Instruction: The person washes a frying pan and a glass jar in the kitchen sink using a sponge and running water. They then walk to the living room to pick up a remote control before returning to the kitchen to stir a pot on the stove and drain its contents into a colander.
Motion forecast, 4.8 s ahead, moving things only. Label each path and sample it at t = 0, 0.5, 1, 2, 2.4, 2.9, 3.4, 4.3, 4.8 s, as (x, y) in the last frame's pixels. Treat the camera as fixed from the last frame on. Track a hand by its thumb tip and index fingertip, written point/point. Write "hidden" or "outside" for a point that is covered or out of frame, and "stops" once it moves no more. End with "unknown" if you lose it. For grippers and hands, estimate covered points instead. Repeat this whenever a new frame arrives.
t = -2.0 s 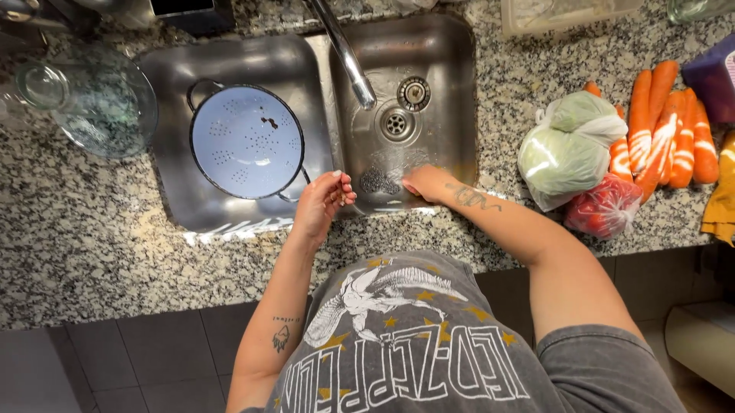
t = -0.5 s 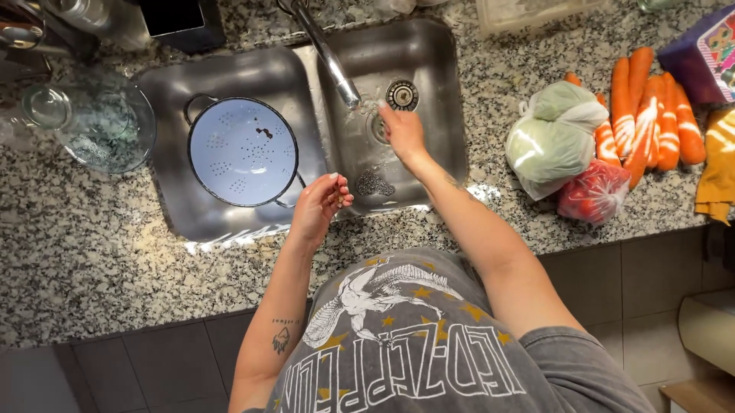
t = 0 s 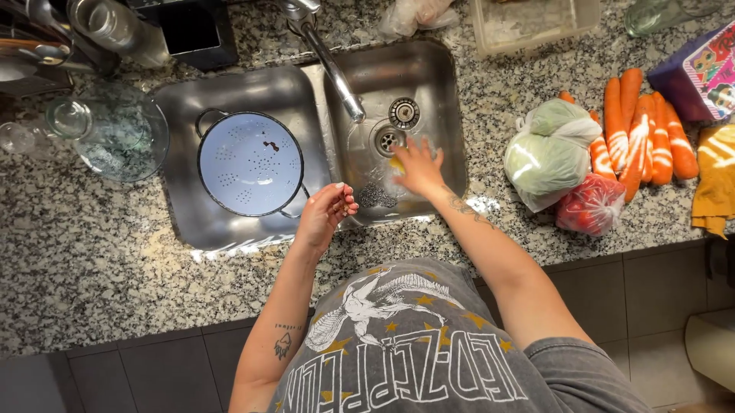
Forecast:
chrome faucet lever: (302, 7) (305, 13) outside hidden hidden hidden hidden hidden hidden
left hand: (341, 187)/(349, 193) (322, 190)/(338, 190) (309, 217)/(320, 222) (645, 285)/(639, 291) outside outside outside outside outside
right hand: (389, 169)/(389, 143) (366, 54)/(318, 25) (358, 49)/(313, 18) (653, 408)/(658, 400) (671, 409)/(672, 402) (698, 357)/(691, 355) outside outside outside

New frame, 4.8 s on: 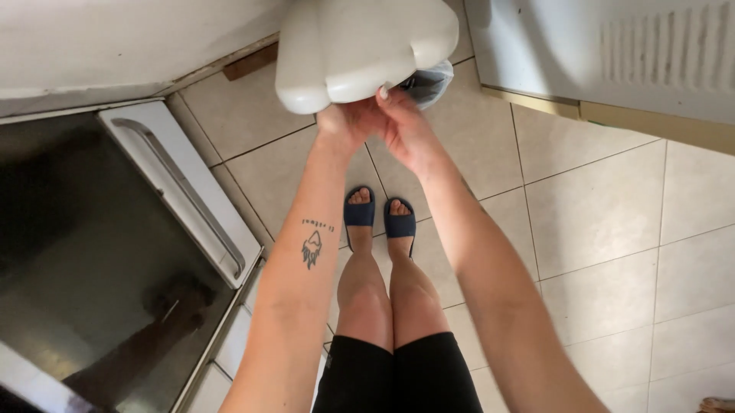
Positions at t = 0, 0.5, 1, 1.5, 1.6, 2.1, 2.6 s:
white trash bin lid: (365, 48) (366, 75) (366, 75) (366, 75) (366, 75) hidden hidden
left hand: (326, 73)/(358, 67) (292, 237)/(277, 202) (306, 331)/(307, 303) outside/(530, 382) (542, 387)/(533, 359) outside outside
right hand: (378, 89)/(372, 87) (498, 290)/(509, 271) outside outside outside outside outside

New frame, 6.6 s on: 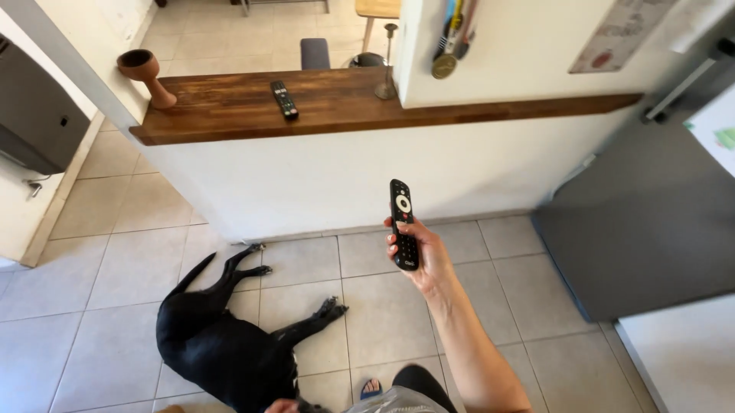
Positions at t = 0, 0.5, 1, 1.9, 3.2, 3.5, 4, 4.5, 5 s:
black remote with white ring: (403, 225) (378, 78) (353, 31) (352, 17) (353, 22) stops
right hand: (399, 228)/(395, 215) (375, 75)/(370, 70) (350, 28)/(347, 28) (351, 14)/(352, 14) (353, 20)/(352, 20) stops

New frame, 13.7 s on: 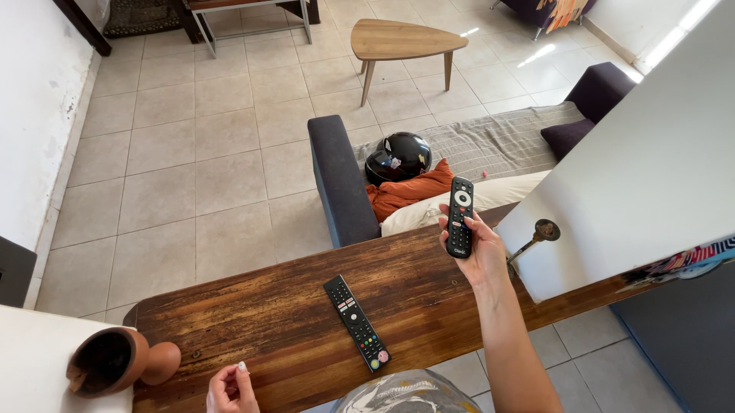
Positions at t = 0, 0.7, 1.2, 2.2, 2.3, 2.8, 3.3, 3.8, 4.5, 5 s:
right hand: (465, 221)/(456, 200) (470, 216)/(457, 202) (471, 216)/(457, 202) (469, 218)/(453, 206) (468, 218)/(452, 207) (465, 219)/(452, 209) stops

